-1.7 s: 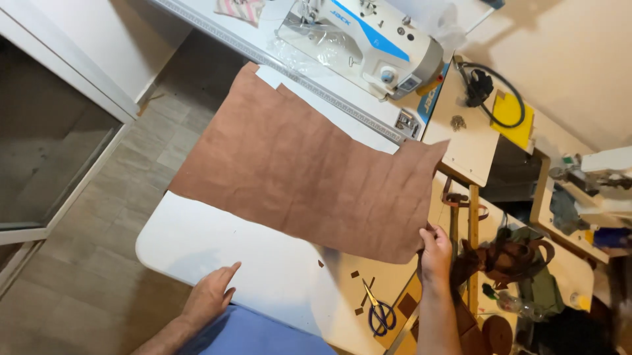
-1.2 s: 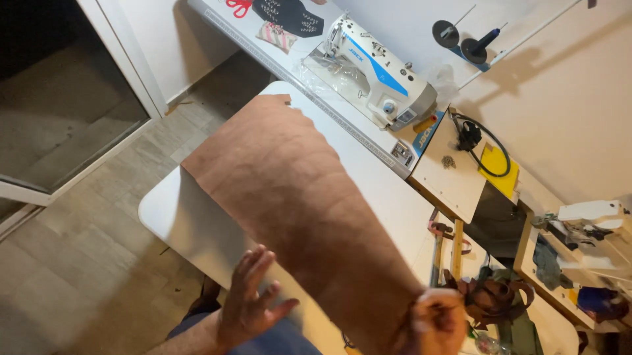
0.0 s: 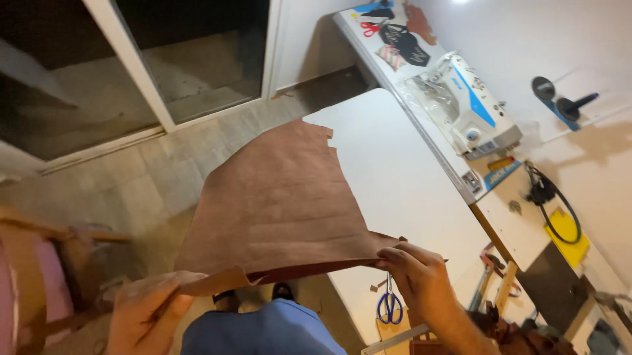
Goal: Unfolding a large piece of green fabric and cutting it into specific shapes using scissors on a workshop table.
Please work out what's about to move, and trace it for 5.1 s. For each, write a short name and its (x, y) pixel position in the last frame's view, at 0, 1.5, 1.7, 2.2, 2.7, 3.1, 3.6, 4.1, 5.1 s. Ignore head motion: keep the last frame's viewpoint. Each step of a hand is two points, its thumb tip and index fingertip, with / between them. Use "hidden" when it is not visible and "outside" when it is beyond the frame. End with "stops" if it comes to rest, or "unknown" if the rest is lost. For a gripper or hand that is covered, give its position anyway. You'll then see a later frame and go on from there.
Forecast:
brown leather sheet: (281, 212) (226, 345) (232, 341) (229, 331) outside (249, 348) outside (228, 353) outside
left hand: (192, 286)/(208, 278) outside outside outside outside outside outside outside outside
right hand: (382, 260)/(379, 253) (294, 349)/(294, 334) (299, 323)/(295, 325) (247, 333)/(243, 319) outside outside (251, 352)/outside outside outside

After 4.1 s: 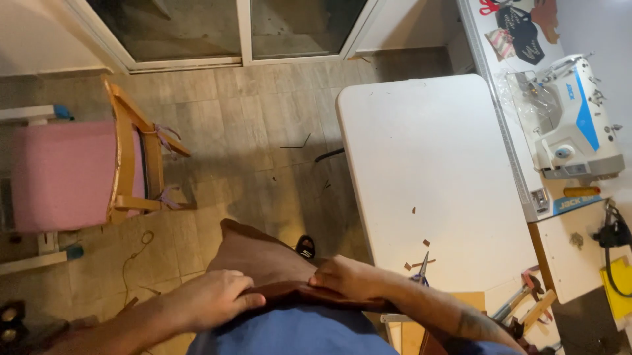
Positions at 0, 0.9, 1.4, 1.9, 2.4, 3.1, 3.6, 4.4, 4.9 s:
brown leather sheet: (276, 271) (237, 272) (301, 229) (387, 182) (416, 145) (424, 103) (431, 122) (422, 115) (418, 118)
left hand: (265, 293)/(241, 298) (229, 277)/(210, 281) (265, 235)/(260, 235) (378, 181)/(350, 191) (411, 136)/(387, 130) (432, 91)/(412, 88) (439, 111)/(409, 102) (451, 122)/(420, 130) (438, 125)/(416, 127)
right hand: (310, 280)/(326, 289) (265, 282)/(273, 276) (326, 221)/(335, 236) (420, 195)/(410, 211) (439, 147)/(423, 169) (433, 107)/(422, 133) (447, 126)/(433, 151) (440, 138)/(428, 161) (442, 133)/(432, 156)

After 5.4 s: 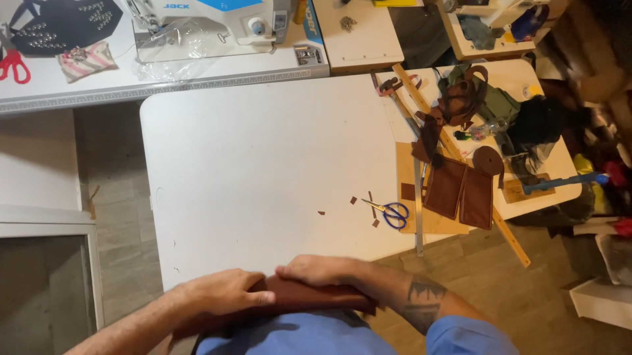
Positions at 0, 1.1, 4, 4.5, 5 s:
brown leather sheet: (281, 296) (277, 182) outside outside outside
left hand: (276, 298)/(257, 296) (313, 228)/(295, 190) outside outside outside
right hand: (275, 269)/(285, 287) (347, 178)/(314, 163) unknown

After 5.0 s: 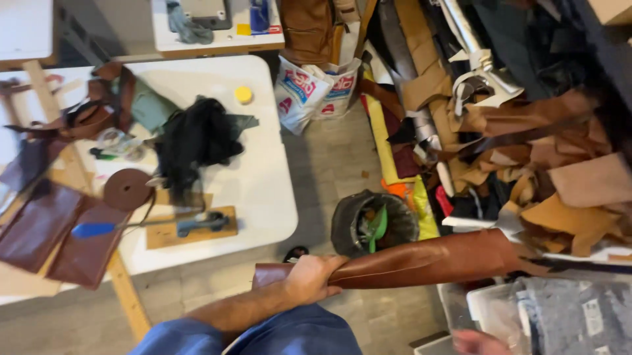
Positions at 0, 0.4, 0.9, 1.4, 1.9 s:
brown leather sheet: (390, 266) (378, 260) (355, 293) (346, 301) outside
left hand: (341, 293)/(347, 262) (352, 269)/(361, 244) (379, 288)/(376, 289) outside outside

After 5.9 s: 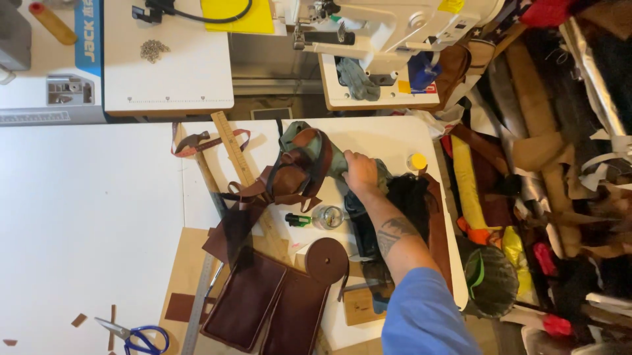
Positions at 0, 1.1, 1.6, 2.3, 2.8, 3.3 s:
green fabric: (331, 158) (146, 179) outside outside outside outside
right hand: (345, 174)/(346, 157) (122, 321)/(133, 316) outside outside outside outside

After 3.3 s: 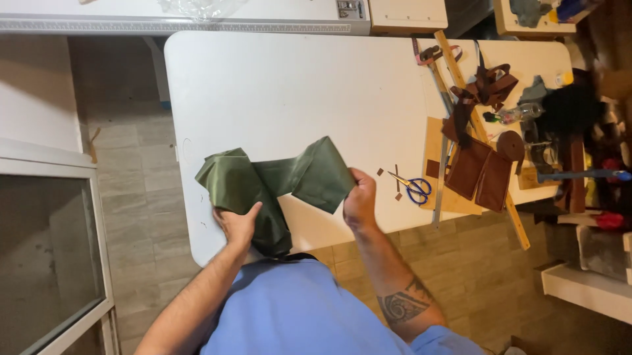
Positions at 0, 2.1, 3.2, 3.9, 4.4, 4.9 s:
green fabric: (262, 192) (306, 122) (311, 130) (411, 94) outside (289, 147)
left hand: (259, 204)/(208, 197) (261, 200)/(245, 178) (314, 243)/(311, 244) (291, 158)/(268, 160) (177, 68)/(147, 33) (229, 231)/(221, 215)
right hand: (341, 175)/(336, 177) (427, 12)/(427, 13) (351, 189)/(361, 183) outside outside (416, 149)/(417, 140)

